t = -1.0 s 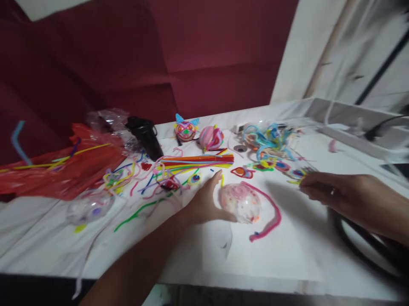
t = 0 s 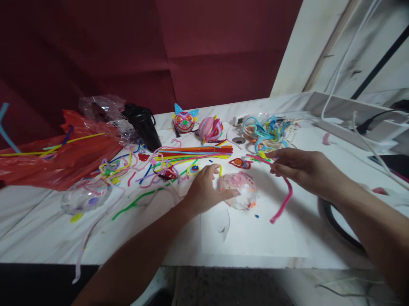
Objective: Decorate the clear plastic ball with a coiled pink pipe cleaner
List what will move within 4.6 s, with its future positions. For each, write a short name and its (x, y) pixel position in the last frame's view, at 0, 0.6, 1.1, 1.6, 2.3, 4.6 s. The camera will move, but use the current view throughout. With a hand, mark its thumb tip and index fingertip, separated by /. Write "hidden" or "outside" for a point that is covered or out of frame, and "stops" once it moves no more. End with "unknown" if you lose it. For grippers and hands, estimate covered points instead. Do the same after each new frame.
pink pipe cleaner: (288, 183) (280, 170) (263, 167) (265, 171) (268, 177) (280, 193)
left hand: (235, 192)/(222, 167) (244, 210)/(227, 166) (242, 209)/(233, 172) (242, 209)/(234, 175) (242, 207)/(235, 178) (241, 186)/(240, 168)
right hand: (268, 166)/(267, 163) (256, 163)/(254, 165) (247, 161)/(248, 166) unknown

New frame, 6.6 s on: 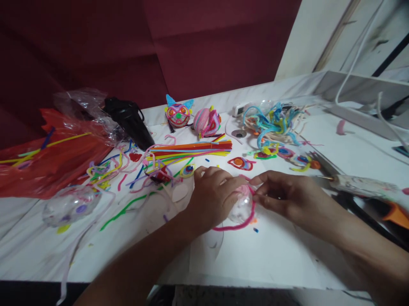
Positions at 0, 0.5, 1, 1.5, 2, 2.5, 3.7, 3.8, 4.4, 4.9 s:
pink pipe cleaner: (249, 217) (244, 212) (243, 210) (242, 208) (241, 202) (242, 196) (242, 199) stops
left hand: (240, 192)/(245, 185) (241, 192)/(243, 188) (241, 192)/(242, 190) (241, 192)/(240, 191) (245, 206)/(242, 194) (234, 199)/(239, 196) (230, 197)/(238, 192) (230, 196)/(238, 190) (227, 192)/(236, 187) (224, 190)/(234, 185)

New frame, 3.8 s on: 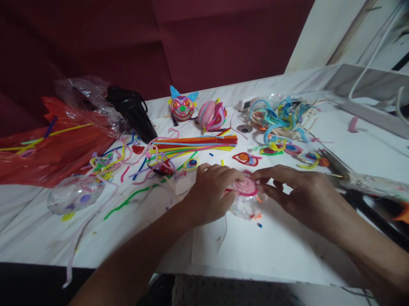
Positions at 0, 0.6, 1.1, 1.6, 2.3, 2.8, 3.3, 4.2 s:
clear plastic ball: (244, 196) (244, 198) (243, 199) (241, 200) (239, 200) stops
pink pipe cleaner: (247, 193) (247, 193) (245, 193) (243, 187) (240, 186) (239, 187) (238, 186) (232, 188)
left hand: (234, 190)/(243, 185) (231, 186)/(241, 182) (228, 185)/(239, 179) (227, 182)/(238, 179) (226, 182)/(240, 172) (227, 183)/(241, 164) (230, 181)/(239, 166) (221, 179)/(221, 185)
right hand: (264, 178)/(253, 178) (259, 182)/(247, 179) (263, 190)/(239, 185) (263, 198)/(240, 192) (266, 202)/(236, 192) (257, 197)/(236, 190) (262, 197)/(234, 191) (266, 200)/(237, 191)

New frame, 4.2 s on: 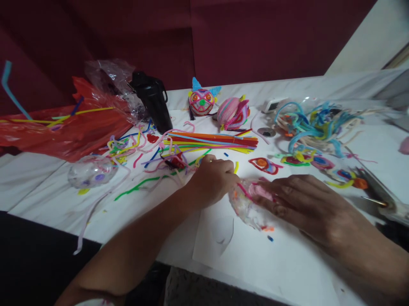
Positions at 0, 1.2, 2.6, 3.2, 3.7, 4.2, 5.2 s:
clear plastic ball: (252, 206) (256, 206) (259, 204) (261, 204) stops
pink pipe cleaner: (247, 192) (252, 192) (261, 198) (263, 197) (264, 197) (266, 197) (267, 196)
left hand: (234, 181)/(233, 187) (245, 180)/(259, 184) (266, 194)/(263, 151) (268, 199)/(263, 144) (262, 192)/(269, 181) (258, 193)/(263, 189) (262, 209)/(265, 194)
right hand: (289, 213)/(255, 197) (283, 212)/(255, 196) (284, 206)/(264, 193) (274, 193)/(272, 180) (276, 192)/(275, 182) (278, 192)/(276, 181) (277, 193)/(274, 183)

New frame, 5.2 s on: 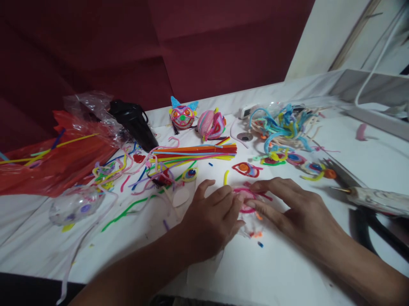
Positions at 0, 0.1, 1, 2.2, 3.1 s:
pink pipe cleaner: (246, 204) (246, 203) (255, 211) (251, 209) (251, 202)
white paper sheet: (247, 241) (246, 241) (253, 254) (247, 256) (246, 249)
left hand: (244, 218)/(245, 201) (245, 219)/(246, 202) (258, 237)/(250, 201) (260, 243)/(258, 214) (245, 231)/(255, 211)
right hand: (252, 200)/(250, 190) (252, 201)/(252, 191) (281, 217)/(271, 204) (281, 212)/(265, 205) outside

